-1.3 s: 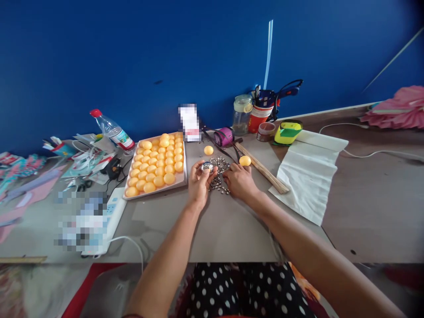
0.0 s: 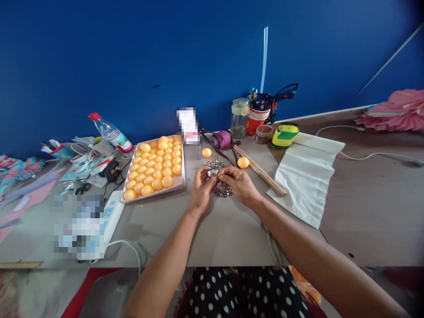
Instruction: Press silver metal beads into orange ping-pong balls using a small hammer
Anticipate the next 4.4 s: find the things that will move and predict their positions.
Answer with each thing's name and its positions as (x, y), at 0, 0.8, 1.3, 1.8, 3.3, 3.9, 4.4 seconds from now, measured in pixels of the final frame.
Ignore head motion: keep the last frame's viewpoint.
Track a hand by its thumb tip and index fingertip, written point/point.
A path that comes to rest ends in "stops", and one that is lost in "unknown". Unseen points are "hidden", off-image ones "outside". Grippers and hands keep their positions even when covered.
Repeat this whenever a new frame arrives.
right hand: (219, 176)/(220, 177) (219, 177)/(222, 178) (218, 175)/(224, 178) (233, 176)/(230, 174) (220, 176)/(221, 175) (219, 177)/(221, 177) (222, 172)/(224, 173)

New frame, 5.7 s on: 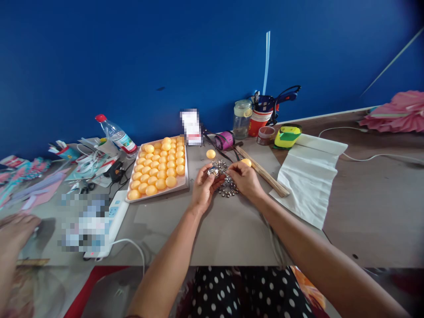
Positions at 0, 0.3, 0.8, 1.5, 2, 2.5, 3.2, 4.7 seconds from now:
left hand: (215, 174)/(212, 166) (216, 174)/(213, 167) (217, 176)/(214, 168) (218, 177)/(216, 168) (219, 178)/(216, 169) (219, 176)/(215, 167) (218, 176)/(215, 168) (223, 179)/(218, 167)
right hand: (228, 171)/(228, 171) (224, 174)/(225, 174) (223, 177)/(223, 177) (222, 179)/(222, 178) (223, 179)/(224, 179) (228, 172)/(228, 172) (230, 177)/(230, 180) (223, 178)/(224, 177)

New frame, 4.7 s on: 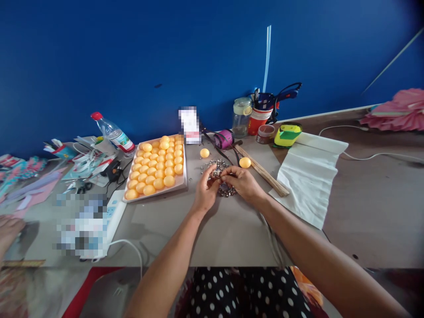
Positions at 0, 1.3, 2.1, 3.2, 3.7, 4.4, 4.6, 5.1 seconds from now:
right hand: (222, 178)/(222, 176) (220, 179)/(222, 177) (222, 178)/(224, 179) (220, 179)/(224, 181) (221, 180)/(224, 180) (221, 180)/(225, 181) (220, 180)/(226, 181) (239, 162)/(238, 165)

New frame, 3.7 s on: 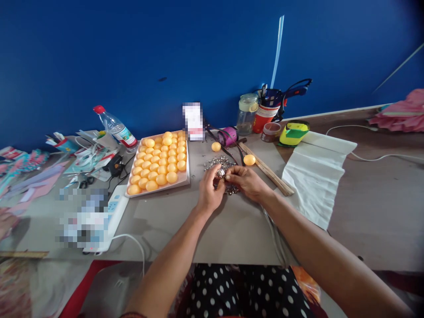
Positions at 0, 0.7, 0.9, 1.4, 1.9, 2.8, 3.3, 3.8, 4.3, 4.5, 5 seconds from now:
silver-studded orange ping-pong ball: (221, 173) (221, 174) (222, 174) (219, 171) (213, 169) (199, 169) (196, 171) stops
small wooden-handled hammer: (266, 168) (266, 168) (266, 168) (266, 168) (258, 161) (233, 157) (224, 165) (217, 173) (227, 162) (221, 171) (226, 162)
left hand: (220, 181)/(222, 165) (219, 181)/(222, 164) (219, 181)/(222, 165) (221, 175)/(217, 161) (206, 167)/(210, 162) (192, 164)/(203, 164) (185, 164)/(199, 168) stops
right hand: (226, 178)/(228, 178) (225, 178)/(229, 179) (224, 178)/(229, 179) (244, 160)/(243, 162) (261, 167)/(261, 164) (239, 169)/(240, 174) (234, 174)/(242, 182) (231, 177)/(240, 184) (234, 173)/(241, 181) stops

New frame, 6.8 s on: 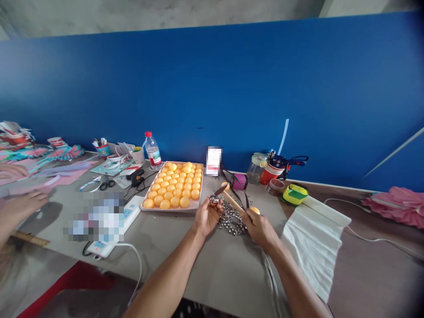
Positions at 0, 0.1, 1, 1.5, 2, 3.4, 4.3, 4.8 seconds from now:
small wooden-handled hammer: (237, 206) (240, 203) (235, 206) (245, 199) (234, 206) (238, 203) (235, 207) (244, 199)

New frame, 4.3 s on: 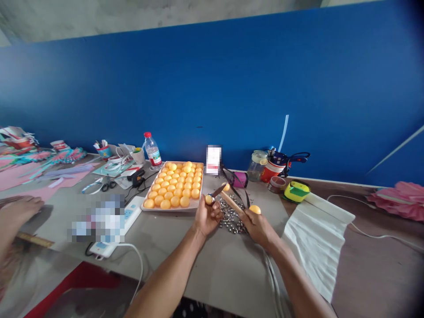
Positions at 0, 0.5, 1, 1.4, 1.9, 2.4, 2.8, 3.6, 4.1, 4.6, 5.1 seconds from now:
silver-studded orange ping-pong ball: (209, 200) (211, 198) (211, 202) (214, 201) (216, 201) (219, 202) (218, 203) (217, 204) (219, 203) (217, 201) (218, 199)
small wooden-handled hammer: (235, 206) (243, 198) (236, 206) (257, 192) (273, 204) (276, 219) stops
plain orange ping-pong ball: (254, 210) (254, 210) (254, 210) (254, 210) (254, 210) (253, 212) (256, 209) (236, 205) (238, 207) (238, 207) hidden
left hand: (204, 193)/(214, 199) (205, 192)/(215, 193) (208, 194)/(216, 198) (213, 196)/(215, 196) (218, 200)/(217, 196) (220, 201)/(221, 196) (219, 200)/(220, 196) (220, 200)/(219, 196) (220, 200)/(220, 197) (216, 197)/(217, 194) (215, 196)/(219, 192)
right hand: (242, 212)/(248, 222) (247, 208)/(249, 218) (243, 212)/(247, 222) (261, 203)/(262, 206) (276, 210)/(275, 208) (253, 204)/(252, 199) (252, 210)/(255, 201) (237, 199)/(240, 195) (256, 200)/(252, 200) (247, 193)/(245, 192) (228, 201)/(228, 200)

